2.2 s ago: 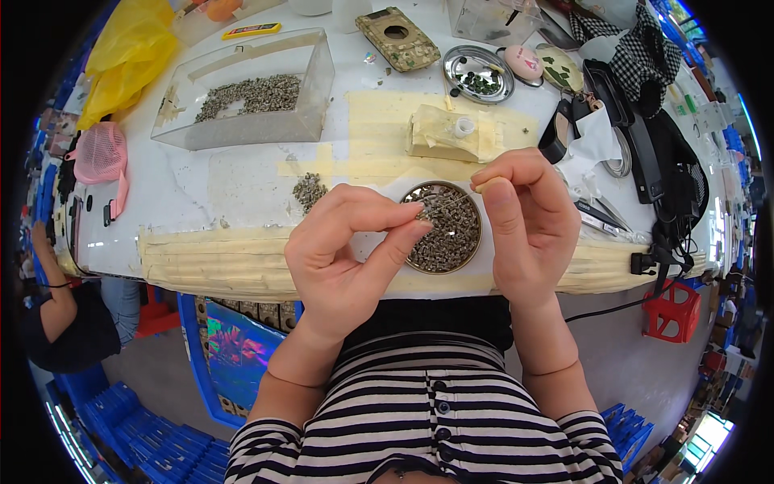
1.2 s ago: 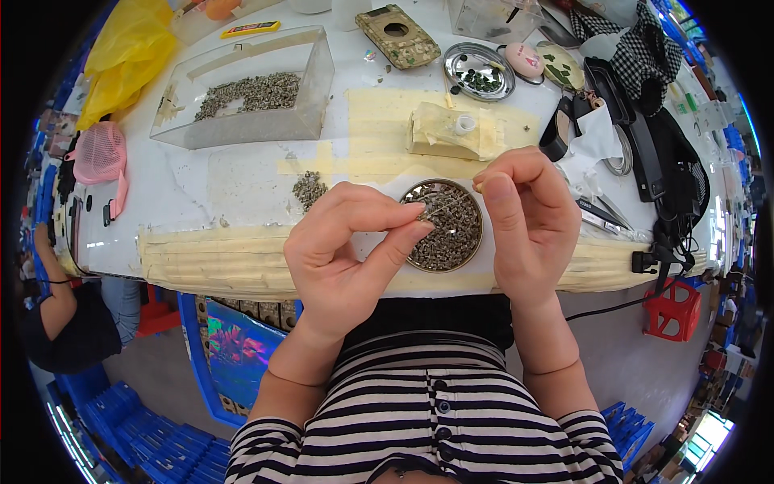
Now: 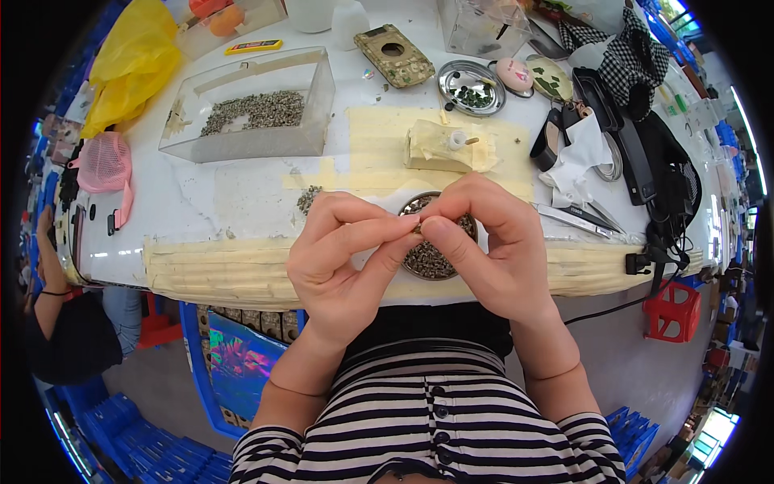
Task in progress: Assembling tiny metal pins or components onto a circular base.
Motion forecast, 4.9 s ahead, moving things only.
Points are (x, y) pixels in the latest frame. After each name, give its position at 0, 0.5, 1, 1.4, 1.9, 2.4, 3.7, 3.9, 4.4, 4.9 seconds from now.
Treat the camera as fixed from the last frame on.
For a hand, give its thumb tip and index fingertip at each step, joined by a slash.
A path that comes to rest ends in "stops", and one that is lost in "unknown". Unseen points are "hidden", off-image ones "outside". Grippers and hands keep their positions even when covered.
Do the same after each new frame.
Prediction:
tiny metal component: (418, 226) (422, 227) (425, 225) (432, 228) (428, 233) (431, 237) (422, 231) (427, 227) (428, 235) (420, 230)
left hand: (413, 241)/(411, 217) (415, 239)/(415, 220) (418, 236)/(419, 220) (418, 238)/(424, 226) (420, 246)/(420, 226) (424, 250)/(424, 230) (418, 240)/(419, 225) (417, 239)/(418, 224) (420, 249)/(421, 231) (418, 242)/(416, 225)
right hand: (423, 228)/(424, 223) (425, 247)/(426, 222) (428, 244)/(437, 221) (428, 236)/(445, 225) (435, 233)/(442, 232) (431, 254)/(432, 227) (426, 248)/(433, 227) (427, 252)/(431, 226) (421, 251)/(426, 223) (428, 251)/(430, 227)

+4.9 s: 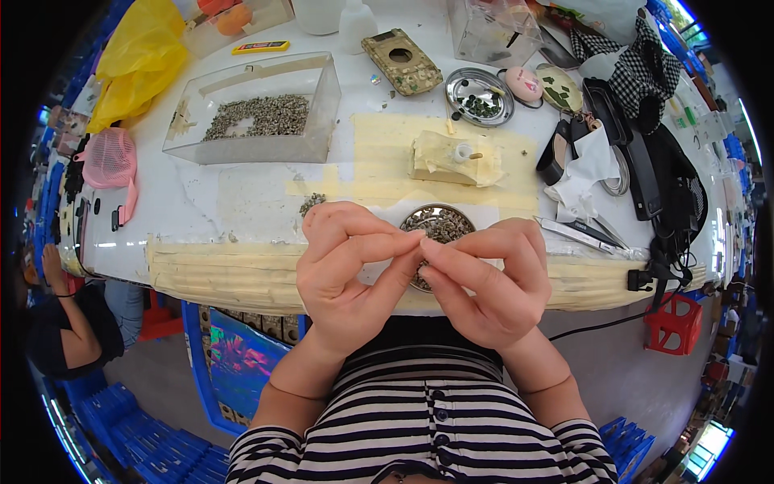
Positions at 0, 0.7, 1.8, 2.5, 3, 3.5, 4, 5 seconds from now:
needle applicator with tan handle: (475, 156) (475, 156) (507, 214) (478, 224) (495, 212) (479, 149) stops
right hand: (429, 263)/(431, 242) (432, 262)/(438, 243) (496, 203)/(510, 199) (472, 210)/(485, 215) (492, 199)/(498, 206) (486, 160)/(504, 144) (430, 258)/(430, 233) (427, 262)/(431, 234)

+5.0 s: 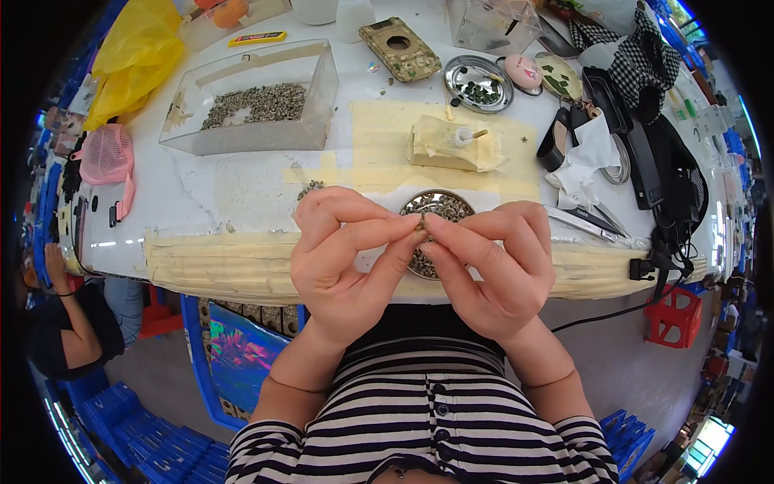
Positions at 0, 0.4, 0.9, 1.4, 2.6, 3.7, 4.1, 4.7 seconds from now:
right hand: (427, 248)/(432, 218) (432, 232)/(444, 229) (442, 234)/(447, 229) (433, 251)/(436, 226) (431, 251)/(437, 222) (426, 240)/(441, 226) (424, 238)/(437, 221) (427, 237)/(431, 217)

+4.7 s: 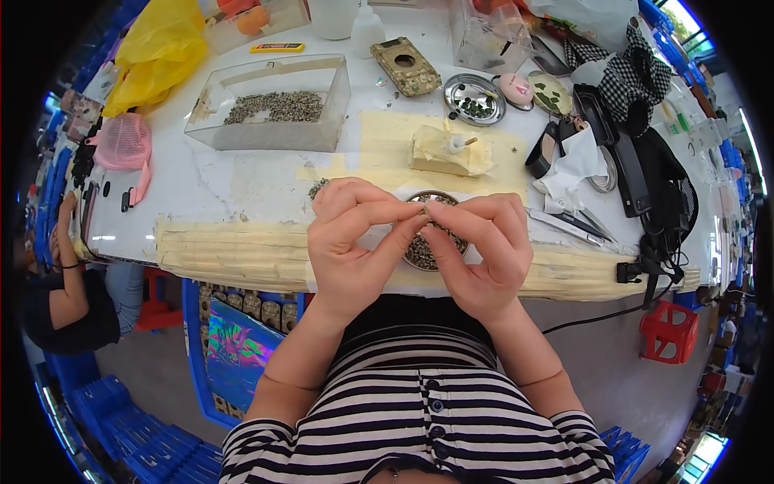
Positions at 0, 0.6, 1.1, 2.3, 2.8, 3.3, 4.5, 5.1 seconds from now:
tiny metal component: (426, 212) (427, 213) (428, 218) (412, 213) (417, 218) stops
needle applicator with tan handle: (470, 140) (470, 140) (470, 140) (478, 141) (468, 201) (463, 201) (470, 136) (470, 136)
left hand: (416, 223)/(414, 211) (420, 226)/(419, 212) (418, 231)/(422, 215) (410, 229)/(403, 214) (413, 232)/(407, 214) (413, 234)/(407, 214) (414, 240)/(411, 220) (412, 229)/(412, 213)
right hand: (422, 232)/(426, 211) (425, 230)/(432, 205) (428, 233)/(436, 217) (483, 152)/(493, 147) (464, 194)/(471, 198) (459, 192)/(468, 196) (446, 196)/(452, 183) (417, 248)/(418, 219)

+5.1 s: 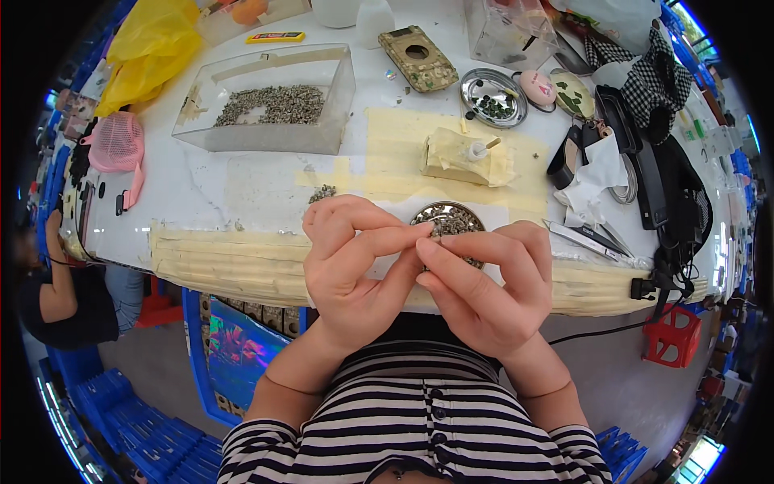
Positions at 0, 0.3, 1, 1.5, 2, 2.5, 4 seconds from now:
right hand: (429, 267)/(433, 239) (434, 263)/(439, 235) (438, 258)/(443, 238) (439, 258)/(449, 240) (438, 258)/(447, 237) (434, 269)/(441, 247) (435, 261)/(450, 233)

